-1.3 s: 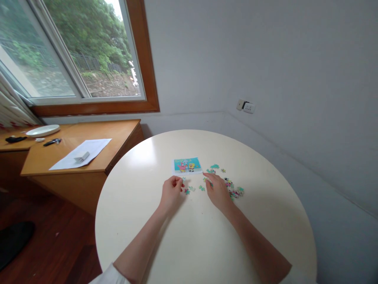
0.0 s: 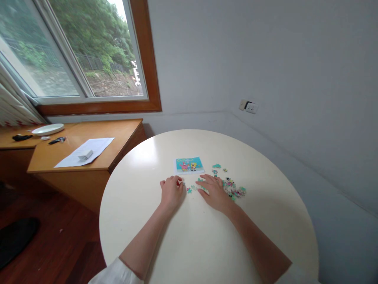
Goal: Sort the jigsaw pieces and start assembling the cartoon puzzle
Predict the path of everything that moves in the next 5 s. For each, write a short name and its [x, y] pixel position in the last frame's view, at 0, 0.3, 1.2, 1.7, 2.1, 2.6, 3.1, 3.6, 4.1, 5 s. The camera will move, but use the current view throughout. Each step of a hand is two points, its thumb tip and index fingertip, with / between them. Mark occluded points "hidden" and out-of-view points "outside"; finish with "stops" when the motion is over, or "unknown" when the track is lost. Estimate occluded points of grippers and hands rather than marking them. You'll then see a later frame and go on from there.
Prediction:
dark multicolored jigsaw piece: [215, 172] [214, 173] [211, 175] [199, 180] [191, 183] stops
left hand: [180, 183]/[183, 182] [185, 186]/[190, 184] [196, 194]/[199, 188] [188, 193]/[197, 190] [183, 189]/[189, 192] [184, 191]/[193, 188] [185, 191]/[193, 188] [182, 188]/[189, 185] [182, 188]/[190, 185] [185, 188]/[191, 183]
right hand: [200, 188]/[196, 184] [212, 178]/[210, 172] [213, 178]/[209, 177] [208, 179]/[201, 175] [198, 190]/[189, 187] [215, 179]/[209, 174] [212, 180]/[207, 177] [204, 183]/[199, 181] [205, 183]/[201, 178] [202, 185]/[196, 181]

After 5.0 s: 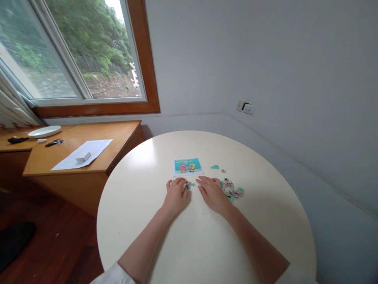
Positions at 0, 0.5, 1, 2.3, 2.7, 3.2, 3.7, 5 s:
left hand: [184, 189]/[190, 184] [183, 188]/[188, 184] [185, 189]/[190, 187] [191, 194]/[192, 199] [188, 189]/[191, 194] [187, 188]/[191, 190] [203, 206]/[205, 191] [198, 202]/[202, 195]
right hand: [201, 186]/[195, 182] [205, 184]/[202, 183] [207, 182]/[204, 183] [201, 184]/[196, 185] [198, 191]/[189, 190] [218, 181]/[214, 181] [217, 181]/[212, 180] [209, 181]/[207, 184]

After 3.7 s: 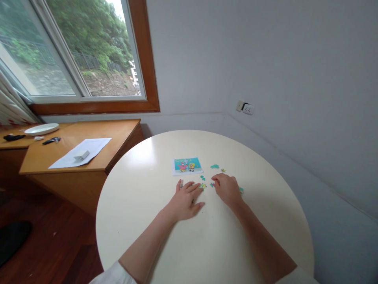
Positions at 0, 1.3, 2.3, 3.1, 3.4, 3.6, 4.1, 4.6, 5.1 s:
yellow-green jigsaw piece: [203, 186] [201, 187] [200, 184] [199, 189] [199, 189] [199, 189] [196, 189] [193, 190] hidden
left hand: [203, 205]/[205, 191] [198, 201]/[202, 194] [186, 187]/[192, 186] [189, 190]/[195, 187] [190, 191]/[195, 188] [194, 196]/[199, 188] [199, 200]/[202, 186] [188, 193]/[192, 187] [200, 205]/[206, 194]
right hand: [217, 181]/[212, 180] [209, 181]/[207, 184] [206, 185]/[201, 188] [220, 182]/[214, 176] [217, 179]/[213, 173] [211, 183]/[209, 175] [203, 186]/[195, 181] [215, 181]/[214, 173] [210, 183]/[210, 184]

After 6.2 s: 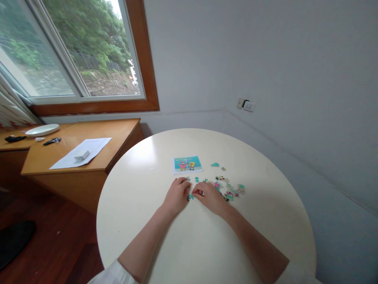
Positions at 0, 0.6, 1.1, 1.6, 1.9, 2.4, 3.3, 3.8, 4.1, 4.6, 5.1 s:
yellow-green jigsaw piece: hidden [187, 186] hidden hidden hidden hidden [177, 180] stops
left hand: [184, 189]/[193, 186] [186, 192]/[190, 181] [192, 194]/[196, 185] [194, 197]/[199, 188] [190, 193]/[195, 186] [191, 192]/[196, 194] [194, 197]/[199, 194] [197, 203]/[204, 199] [193, 195]/[200, 195] [189, 190]/[195, 192] [190, 190]/[194, 194]
right hand: [194, 193]/[193, 197] [192, 197]/[191, 194] [210, 181]/[208, 184] [212, 193]/[212, 191] [216, 186]/[214, 187] [205, 185]/[203, 186] [219, 180]/[216, 181] [210, 184]/[209, 182] [210, 183]/[208, 183] [210, 184]/[210, 184] [215, 180]/[212, 180]

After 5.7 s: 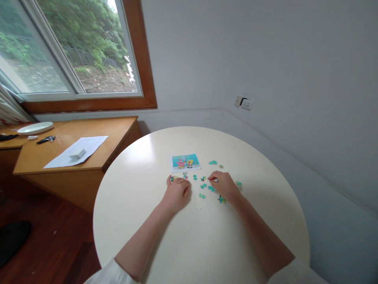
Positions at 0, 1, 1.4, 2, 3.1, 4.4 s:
left hand: [187, 188]/[193, 191] [199, 203]/[206, 197] [198, 202]/[203, 198] [187, 190]/[192, 192] [189, 189]/[191, 182] [194, 192]/[196, 184]
right hand: [212, 180]/[207, 181] [217, 177]/[217, 177] [219, 177]/[218, 176] [206, 188]/[205, 187] [207, 179]/[198, 178] [213, 179]/[208, 183]

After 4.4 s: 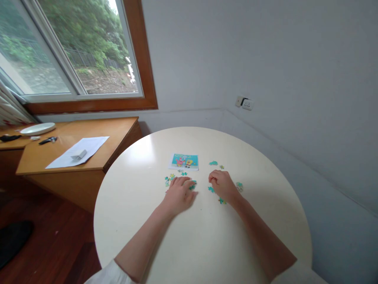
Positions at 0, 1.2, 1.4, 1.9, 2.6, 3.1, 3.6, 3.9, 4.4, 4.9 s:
turquoise jigsaw piece: [211, 189] hidden hidden hidden [209, 188] [201, 190] [193, 185] [189, 183] [185, 180] [185, 180]
left hand: [194, 193]/[196, 184] [187, 188]/[191, 186] [193, 196]/[199, 192] [190, 190]/[195, 192] [192, 192]/[198, 192] [197, 200]/[203, 195] [193, 192]/[197, 194] [187, 189]/[192, 192] [184, 187]/[189, 188] [184, 187]/[188, 189]
right hand: [214, 179]/[209, 183] [212, 187]/[206, 181] [207, 187]/[203, 180] [208, 188]/[205, 176] [212, 191]/[210, 188] [203, 189]/[201, 188] [204, 186]/[203, 186] [203, 186]/[203, 186] [203, 185]/[201, 187] [205, 182]/[202, 183]

